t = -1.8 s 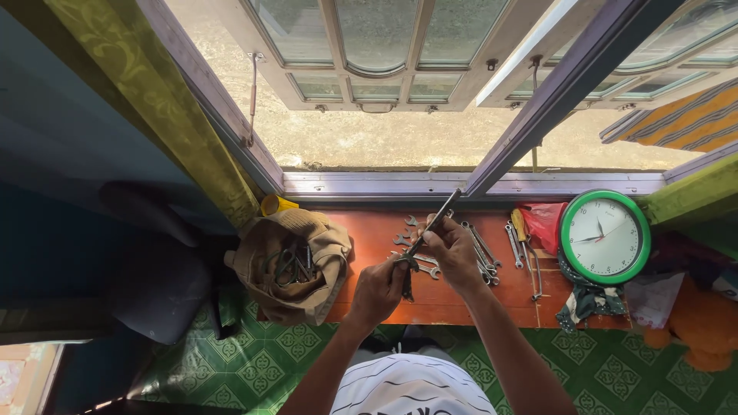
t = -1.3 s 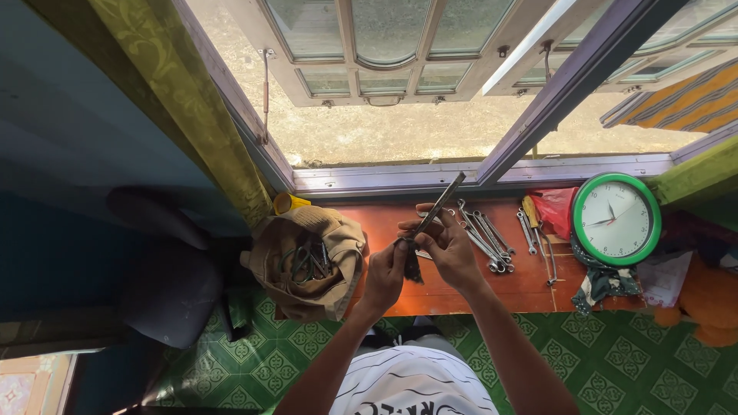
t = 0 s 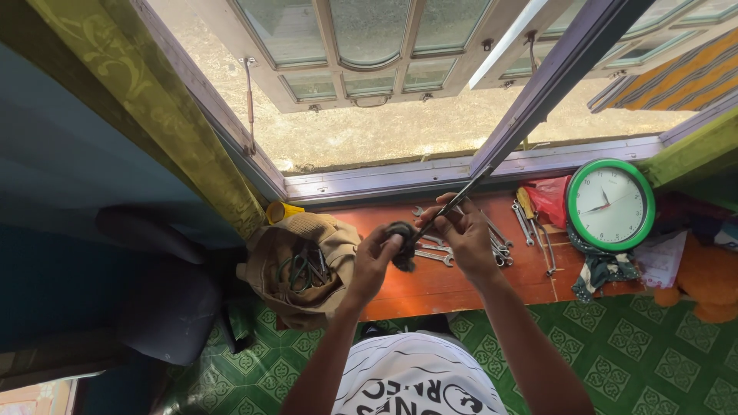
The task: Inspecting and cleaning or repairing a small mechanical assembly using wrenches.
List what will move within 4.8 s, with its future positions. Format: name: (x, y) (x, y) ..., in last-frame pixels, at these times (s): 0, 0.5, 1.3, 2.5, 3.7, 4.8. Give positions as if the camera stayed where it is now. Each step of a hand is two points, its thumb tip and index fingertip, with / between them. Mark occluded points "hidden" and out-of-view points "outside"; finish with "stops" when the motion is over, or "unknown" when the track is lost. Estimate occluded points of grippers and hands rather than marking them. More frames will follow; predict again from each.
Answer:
long metal socket wrench: (445, 210) (455, 200) (437, 209) (443, 193) (456, 199) (454, 205)
small dark dotted rag: (401, 244) (398, 230) (386, 247) (402, 254) (399, 247) (402, 267)
left hand: (397, 239)/(404, 228) (413, 241)/(407, 224) (374, 244)/(384, 239) (395, 241)/(408, 240) (388, 228)/(393, 221) (397, 247)/(395, 235)
right hand: (438, 216)/(439, 201) (438, 215)/(437, 201) (421, 223)/(423, 212) (423, 213)/(426, 203) (438, 216)/(442, 208) (436, 221)/(440, 213)

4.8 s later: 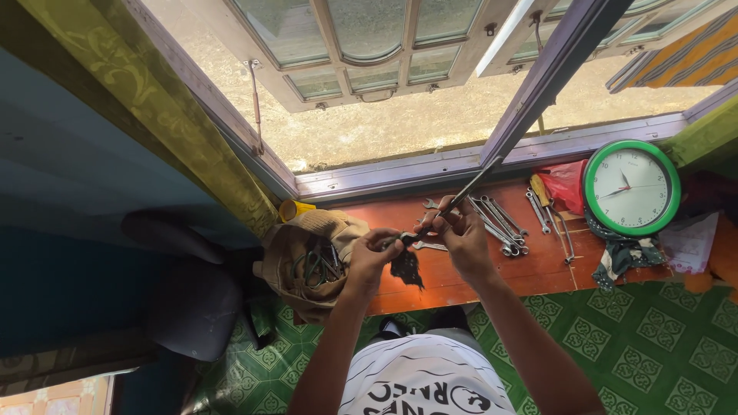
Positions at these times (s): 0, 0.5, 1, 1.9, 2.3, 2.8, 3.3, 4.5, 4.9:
long metal socket wrench: (455, 201) (453, 199) (446, 208) (431, 228) (414, 240) (460, 268) (485, 274) (438, 261) (427, 245)
small dark dotted rag: (405, 264) (395, 253) (407, 245) (390, 263) (404, 267) (458, 278) (494, 279) (411, 241) (423, 246)
left hand: (399, 244)/(397, 233) (395, 239)/(394, 227) (402, 247)/(408, 221) (391, 274)/(391, 266) (402, 272)/(397, 256) (455, 260)/(443, 248) (490, 280)/(489, 266) (417, 240)/(419, 237) (428, 247)/(430, 243)
right hand: (436, 218)/(441, 209) (429, 219)/(434, 210) (420, 223)/(428, 213) (414, 248)/(408, 232) (419, 257)/(410, 246) (472, 298)/(461, 267) (495, 296)/(484, 299) (452, 274)/(442, 276) (443, 263)/(435, 263)

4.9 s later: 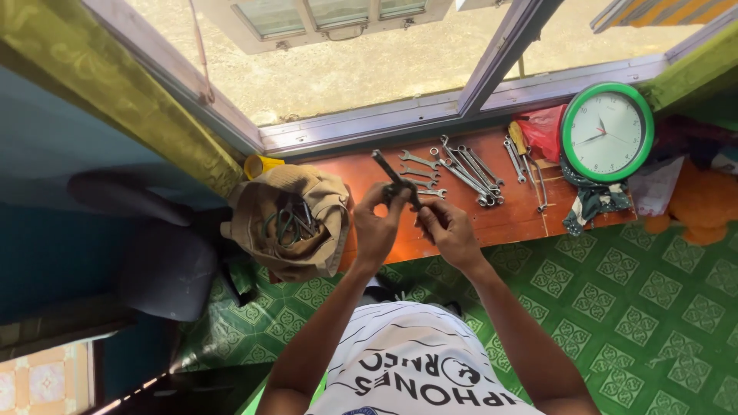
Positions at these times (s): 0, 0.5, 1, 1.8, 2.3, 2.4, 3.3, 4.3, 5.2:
long metal socket wrench: (406, 191) (413, 187) (437, 169) (509, 157) (508, 161) (506, 162) (454, 173) (384, 221) (392, 218)
small dark dotted rag: (400, 193) (422, 202) (448, 194) (479, 202) (473, 202) (461, 194) (407, 193) (372, 202) (397, 212)
left hand: (406, 192)/(408, 189) (431, 203)/(428, 200) (454, 195)/(453, 186) (487, 208)/(482, 197) (483, 206)/(469, 203) (479, 212)/(465, 209) (413, 217)/(414, 202) (376, 207)/(377, 202) (389, 221)/(391, 217)
right hand: (423, 210)/(415, 210) (444, 198)/(432, 216) (478, 182)/(457, 166) (509, 160)/(512, 153) (506, 163)/(507, 155) (504, 166)/(507, 156) (447, 192)/(437, 192) (398, 235)/(393, 236) (396, 226)/(394, 232)

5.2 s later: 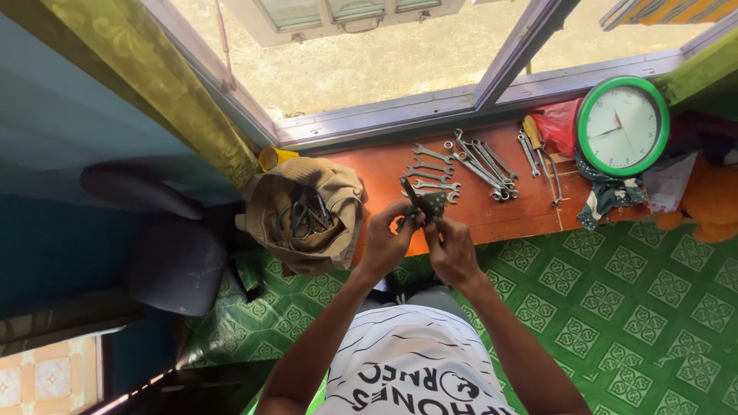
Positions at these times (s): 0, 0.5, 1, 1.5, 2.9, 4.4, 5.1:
long metal socket wrench: (422, 213) (415, 207) (424, 210) (445, 194) (519, 175) (502, 174) (507, 168)
small dark dotted rag: (428, 206) (427, 207) (435, 201) (453, 189) (490, 205) (464, 217) (477, 207)
left hand: (420, 216)/(421, 212) (413, 210)/(417, 205) (414, 210)/(424, 205) (441, 207)/(450, 196) (494, 223)/(494, 200) (469, 212)/(469, 213) (482, 209)/(480, 200)
right hand: (427, 221)/(423, 227) (419, 219)/(420, 241) (428, 217)/(424, 226) (443, 211)/(438, 216) (523, 170)/(526, 158) (504, 168)/(507, 157) (505, 173)/(504, 159)

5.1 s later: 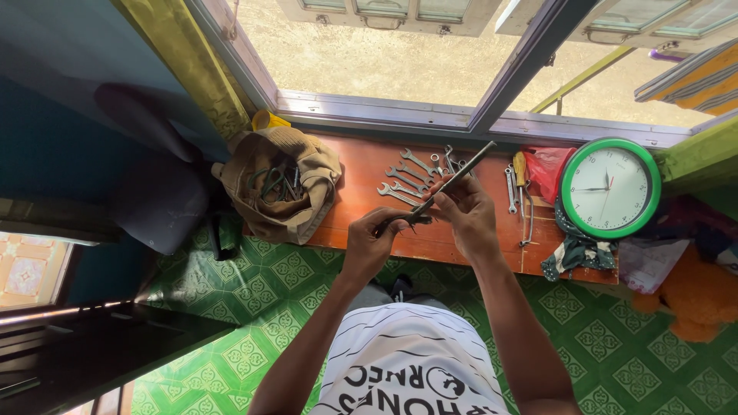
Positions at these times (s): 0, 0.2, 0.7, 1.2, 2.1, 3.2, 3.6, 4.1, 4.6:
long metal socket wrench: (442, 191) (443, 185) (425, 189) (406, 189) (383, 203) (362, 171) (343, 175) (335, 171) (344, 171)
small dark dotted rag: (404, 220) (405, 218) (398, 225) (397, 189) (373, 177) (369, 189) (340, 142) (338, 133) (344, 151)
left hand: (407, 223)/(409, 215) (406, 224)/(409, 213) (414, 225)/(413, 212) (395, 203)/(392, 180) (364, 172)/(368, 158) (358, 184)/(370, 165) (320, 150)/(333, 136) (322, 153)/(331, 136) (322, 150)/(339, 146)
right hand: (438, 195)/(442, 182) (438, 197)/(442, 187) (425, 207)/(426, 195) (410, 207)/(408, 194) (393, 218)/(388, 233) (369, 192)/(366, 203) (349, 193)/(341, 211) (338, 193)/(332, 201) (356, 190)/(350, 211)

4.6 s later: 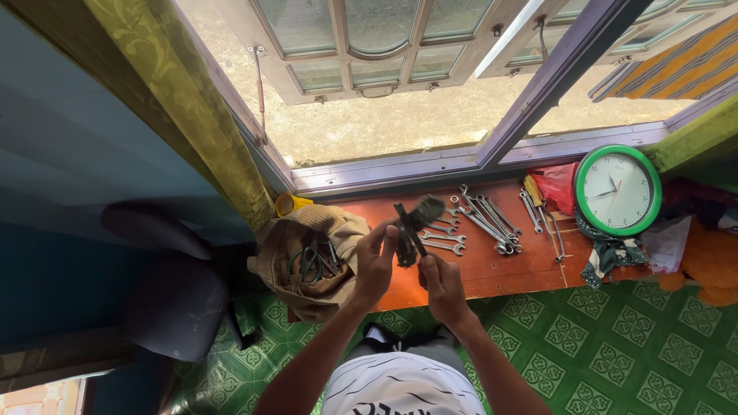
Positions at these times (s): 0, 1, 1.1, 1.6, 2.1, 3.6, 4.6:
long metal socket wrench: (415, 242) (454, 234) (452, 228) (437, 216) (462, 230) (443, 235) (492, 225)
small dark dotted rag: (416, 225) (471, 217) (475, 230) (458, 236) (462, 267) (413, 279) (449, 255)
left hand: (396, 230)/(408, 222) (454, 225)/(457, 217) (457, 228)/(459, 223) (445, 227)/(452, 220) (456, 249)/(455, 244) (412, 254)/(413, 269) (452, 257)/(445, 243)
right hand: (428, 257)/(423, 276) (461, 251)/(451, 261) (458, 247)/(448, 257) (443, 262)/(442, 272) (467, 230)/(457, 211) (438, 241)/(445, 221) (488, 225)/(501, 200)

